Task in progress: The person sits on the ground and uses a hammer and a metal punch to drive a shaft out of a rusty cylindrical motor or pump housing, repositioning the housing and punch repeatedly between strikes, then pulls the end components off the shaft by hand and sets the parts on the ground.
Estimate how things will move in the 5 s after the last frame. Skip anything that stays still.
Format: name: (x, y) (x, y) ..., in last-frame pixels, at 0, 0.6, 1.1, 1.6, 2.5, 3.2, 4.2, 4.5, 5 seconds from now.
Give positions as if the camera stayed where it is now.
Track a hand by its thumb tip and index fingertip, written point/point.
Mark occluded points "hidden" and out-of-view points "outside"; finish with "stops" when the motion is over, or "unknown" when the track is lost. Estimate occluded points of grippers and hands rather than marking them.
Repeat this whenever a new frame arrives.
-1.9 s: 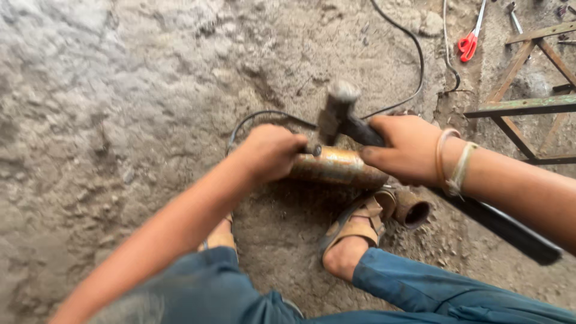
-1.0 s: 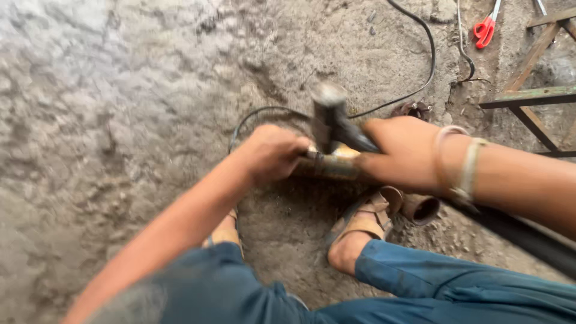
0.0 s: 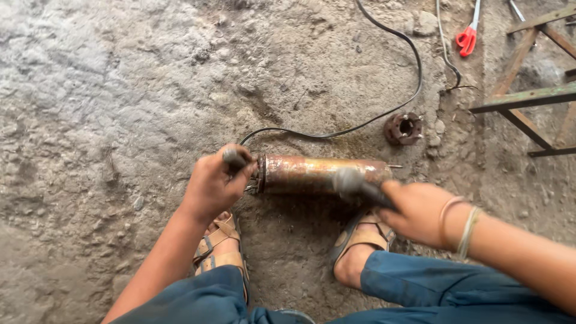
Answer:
hammer with black handle: (378, 194) (370, 240) (376, 234) (454, 240) (366, 241) (368, 234) (388, 164) (400, 175) (413, 142)
metal punch: (236, 162) (256, 195) (263, 142) (259, 155) (272, 100) (271, 95) (313, 126) (307, 116) (316, 124)
rusty cylindrical motor housing: (322, 176) (325, 176) (330, 145) (329, 153) (324, 149) stops
rusty motor end cap: (258, 174) (259, 170) (267, 126) (266, 133) hidden (263, 153) stops
left hand: (252, 166)/(248, 161) (293, 195)/(301, 179) (281, 145)/(291, 126) (276, 157)/(294, 139) (280, 109)/(279, 90) (279, 106)/(278, 98) (304, 143)/(320, 132) (303, 135)/(303, 122) (298, 134)/(308, 129)
right hand: (379, 215)/(385, 197) (384, 256)/(387, 236) (390, 250)/(394, 236) (467, 271)/(482, 253) (389, 257)/(389, 240) (388, 253)/(389, 233) (379, 184)/(387, 159) (381, 192)/(386, 174) (381, 151)/(385, 152)

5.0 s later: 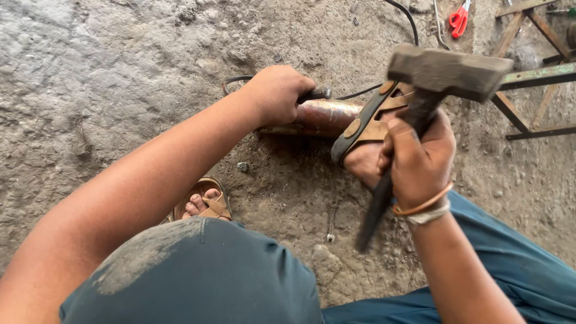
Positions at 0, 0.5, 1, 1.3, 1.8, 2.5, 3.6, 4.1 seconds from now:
hammer with black handle: (423, 108) (405, 113) (380, 126) (386, 126) (386, 133) (395, 111) (428, 102) (397, 127)
metal punch: (313, 95) (316, 100) (321, 102) (316, 111) (298, 75) (317, 104) (316, 95) (317, 97)
left hand: (294, 105)/(305, 99) (297, 110)/(307, 105) (298, 117)/(309, 108) (293, 118)/(300, 115) (284, 90)/(288, 84) (297, 112)/(302, 105) stops
right hand: (388, 119)/(392, 119) (375, 120)/(382, 114) (361, 140)/(362, 142) (358, 136)/(359, 138) (369, 147)/(369, 153) (365, 128)/(364, 133) (404, 120)/(406, 126) (377, 146)/(377, 143)

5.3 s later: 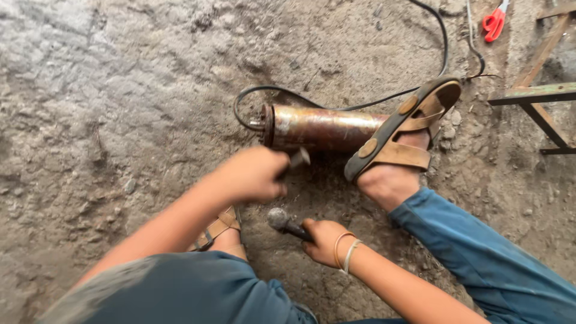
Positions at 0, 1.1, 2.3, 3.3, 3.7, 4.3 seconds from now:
hammer with black handle: (295, 229) (312, 227) stops
metal punch: (292, 163) (278, 217) stops
rusty motor end cap: (267, 125) (272, 124) (247, 130) (249, 130) (250, 131) (246, 133)
left hand: (280, 189)/(275, 173) (267, 147)/(278, 99) (239, 155)/(243, 105) (239, 162)/(247, 97) (251, 162)/(246, 100) (241, 161)/(239, 108)
right hand: (308, 246)/(309, 235) (321, 150)/(324, 104) (315, 153)/(311, 109) (319, 155)/(314, 106) (314, 156)/(307, 101) (319, 163)/(312, 113)

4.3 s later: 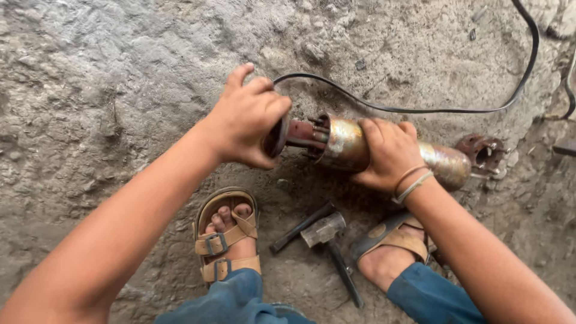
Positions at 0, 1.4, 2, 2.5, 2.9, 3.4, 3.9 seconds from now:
rusty motor end cap: (286, 134) (280, 124) (283, 122) (286, 115) (277, 96) (228, 54) outside
black power cable: (455, 111) (451, 100) (454, 97) (454, 94) (445, 82) (381, 24) (231, 90)
left hand: (274, 164)/(285, 102) (283, 150)/(247, 84) (297, 135)/(287, 113) (304, 119)/(269, 109) (258, 76)/(239, 84) (218, 19)/(184, 29) outside
right hand: (355, 177)/(363, 121) (303, 134)/(307, 129) (301, 138)/(304, 136) (307, 129)/(306, 128) (305, 138)/(307, 137) (292, 176)/(298, 171) (274, 226)/(291, 214)

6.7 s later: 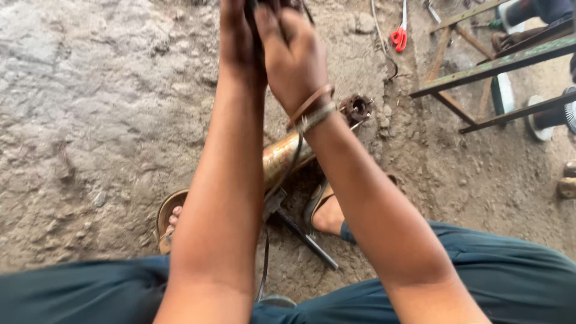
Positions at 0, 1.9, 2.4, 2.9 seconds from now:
rusty motor end cap: (255, 22) outside outside hidden
black power cable: (297, 148) (248, 322) (213, 207) (191, 135)
right hand: (267, 12)/(272, 46) outside unknown

